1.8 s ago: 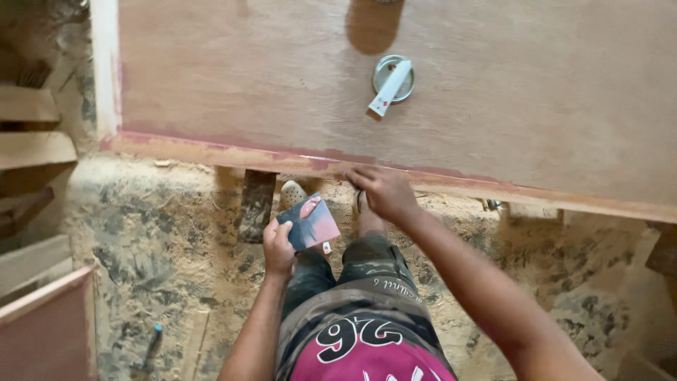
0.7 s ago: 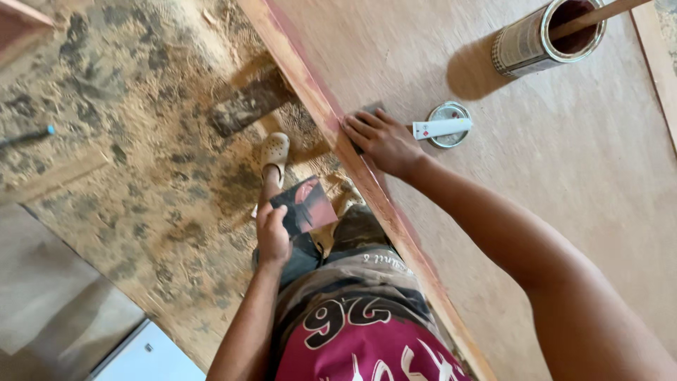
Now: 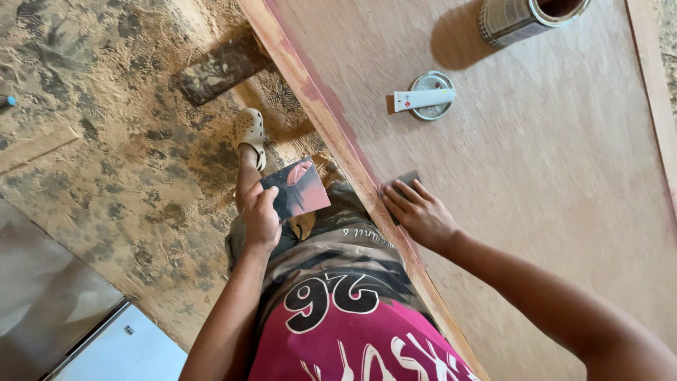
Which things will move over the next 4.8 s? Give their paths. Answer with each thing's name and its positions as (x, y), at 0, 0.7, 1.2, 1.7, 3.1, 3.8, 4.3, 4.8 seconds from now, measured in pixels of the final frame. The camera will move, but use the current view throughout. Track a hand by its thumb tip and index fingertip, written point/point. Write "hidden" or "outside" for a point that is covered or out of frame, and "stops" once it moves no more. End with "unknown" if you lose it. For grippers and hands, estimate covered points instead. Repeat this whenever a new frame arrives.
metal putty scraper blade: (295, 188) (327, 173) (300, 133) (224, 104) (259, 164) (326, 191) (360, 212) (408, 228)
metal putty scraper blade: (402, 195) (395, 191) (367, 180) (392, 29) (322, 183) (366, 244) (426, 254) (435, 269)
left hand: (274, 188)/(283, 182) (301, 170)/(313, 160) (271, 119)/(276, 111) (198, 75)/(246, 82) (246, 139)/(278, 143) (314, 171)/(336, 174) (354, 202)/(360, 198) (411, 209)/(418, 219)
right hand: (399, 222)/(383, 192) (394, 199)/(394, 167) (366, 190)/(358, 174) (395, 39)/(389, 25) (323, 190)/(332, 163) (374, 245)/(376, 228) (425, 256)/(423, 239) (444, 284)/(434, 262)

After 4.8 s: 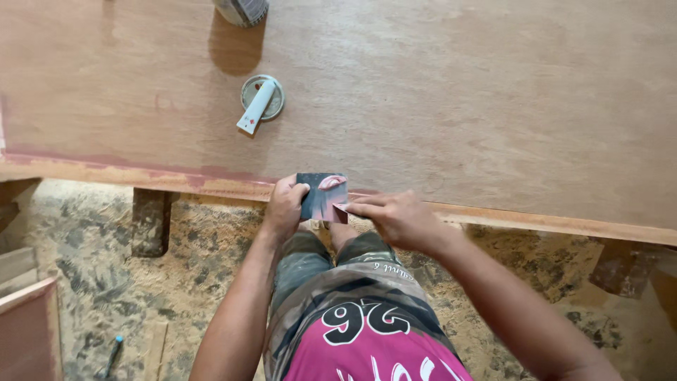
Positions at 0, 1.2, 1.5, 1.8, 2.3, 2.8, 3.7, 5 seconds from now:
metal putty scraper blade: (322, 197) (278, 181) (269, 212) (260, 216) (253, 218) (261, 218) (270, 213) (363, 282)
metal putty scraper blade: (349, 211) (358, 204) (367, 193) (345, 188) (347, 200) (324, 213) (337, 196) (350, 183)
left hand: (309, 185)/(322, 185) (259, 182)/(273, 172) (248, 208)/(260, 202) (240, 214)/(250, 210) (233, 215)/(238, 217) (242, 215)/(249, 214) (253, 209)/(264, 203) (353, 298)/(354, 296)
right hand: (367, 213)/(343, 207) (365, 208)/(357, 190) (369, 195)/(363, 183) (346, 191)/(338, 182) (347, 204)/(334, 196) (322, 215)/(319, 202) (342, 207)/(327, 194) (355, 183)/(333, 198)

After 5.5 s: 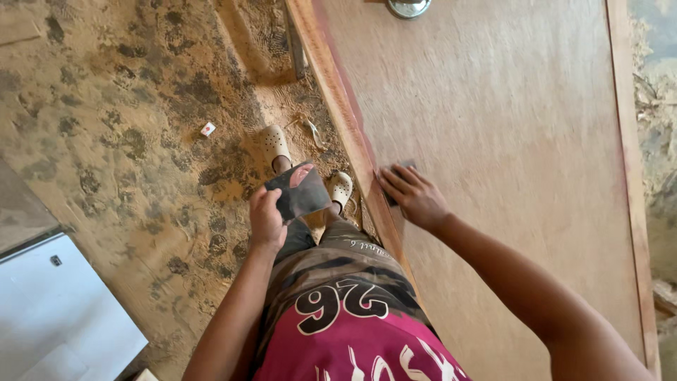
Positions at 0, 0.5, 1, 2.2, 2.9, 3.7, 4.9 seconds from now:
metal putty scraper blade: (297, 192) (369, 196) (374, 189) (302, 163) (320, 182) (315, 192) (348, 196)
metal putty scraper blade: (399, 181) (425, 202) hidden (380, 197) (390, 234) (398, 214) (429, 284)
left hand: (277, 190)/(282, 191) (355, 186)/(368, 187) (361, 173)/(365, 182) (291, 146)/(295, 146) (309, 165)/(314, 167) (302, 179)/(307, 175) (335, 181)/(339, 176)
right hand: (398, 192)/(377, 176) (429, 207)/(420, 189) (411, 231)/(386, 218) (382, 206)/(380, 191) (386, 237)/(389, 220) (398, 224)/(394, 203) (425, 295)/(417, 271)

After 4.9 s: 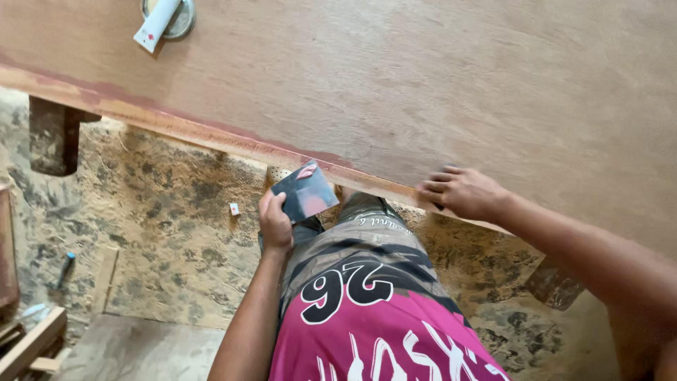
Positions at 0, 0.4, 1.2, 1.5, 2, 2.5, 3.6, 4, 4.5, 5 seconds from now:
metal putty scraper blade: (305, 193) (351, 186) (351, 109) (316, 163) (300, 176) (315, 184) (343, 185) (340, 194) (308, 223) (316, 249)
metal putty scraper blade: (436, 193) (407, 176) (377, 179) (374, 189) (384, 191) (410, 196) (440, 208) (423, 210) (369, 184) (376, 171)
left hand: (280, 196)/(284, 187) (333, 175)/(345, 174) (328, 98)/(331, 101) (295, 152)/(300, 157) (279, 167)/(286, 169) (296, 175)/(300, 171) (323, 178)/(328, 174) (318, 188)/(322, 187) (288, 227)/(291, 223) (293, 257)/(296, 250)
right hand: (439, 206)/(416, 192) (414, 181)/(397, 166) (395, 181)/(380, 179) (368, 192)/(362, 180) (379, 194)/(369, 180) (407, 204)/(400, 184) (432, 211)/(429, 197) (415, 221)/(412, 196) (379, 187)/(361, 177) (375, 186)/(354, 179)

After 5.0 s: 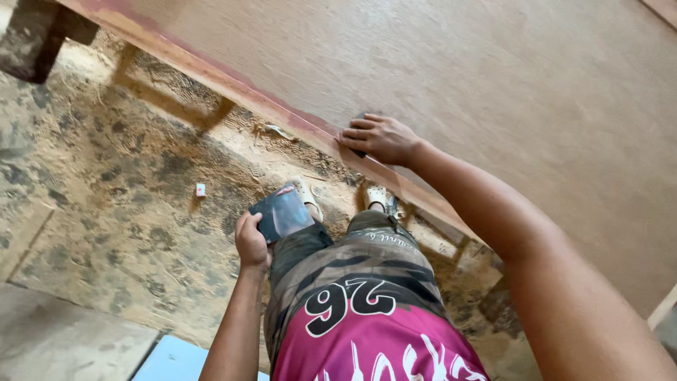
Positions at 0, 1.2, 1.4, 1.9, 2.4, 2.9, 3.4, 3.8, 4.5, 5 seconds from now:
metal putty scraper blade: (281, 214) (439, 214) (436, 204) (429, 187) (396, 165) (338, 206) (334, 202) (343, 206) (396, 220) (423, 227)
metal putty scraper blade: (359, 135) (492, 210) (509, 225) (487, 224) (483, 206) (417, 195) (415, 192) (393, 193) (445, 207) (456, 221)
left hand: (255, 216)/(260, 210) (421, 197)/(432, 193) (416, 193)/(429, 188) (404, 186)/(407, 182) (374, 174)/(378, 170) (317, 205)/(322, 214) (315, 197)/(320, 206) (323, 202)/(330, 209) (381, 205)/(388, 212) (413, 210)/(417, 221)
right hand: (354, 150)/(336, 139) (499, 207)/(486, 198) (515, 216)/(503, 205) (490, 223)/(486, 214) (480, 204)/(459, 198) (420, 204)/(414, 186) (410, 191)/(405, 180) (407, 193)/(399, 173) (454, 212)/(440, 195) (469, 232)/(450, 216)

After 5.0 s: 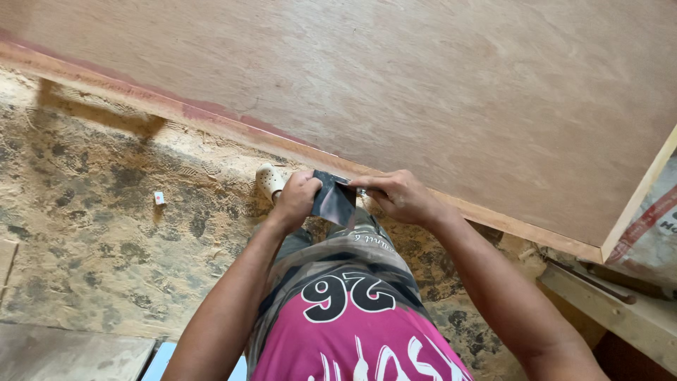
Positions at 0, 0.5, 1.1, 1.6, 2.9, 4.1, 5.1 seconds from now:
metal putty scraper blade: (332, 198) (309, 161) (261, 205) (246, 206) (308, 194) (362, 149) (397, 181)
metal putty scraper blade: (357, 186) (353, 204) (334, 175) (309, 156) (389, 180) (427, 194) (467, 176)
left hand: (320, 182)/(324, 193) (287, 158)/(292, 162) (241, 206)/(247, 211) (226, 206)/(231, 210) (290, 188)/(297, 195) (341, 137)/(347, 136) (379, 160)/(390, 170)
right hand: (372, 195)/(348, 183) (357, 206)/(337, 202) (342, 177)/(329, 166) (321, 162)/(309, 156) (385, 191)/(382, 175) (424, 194)/(418, 178) (470, 148)/(473, 156)

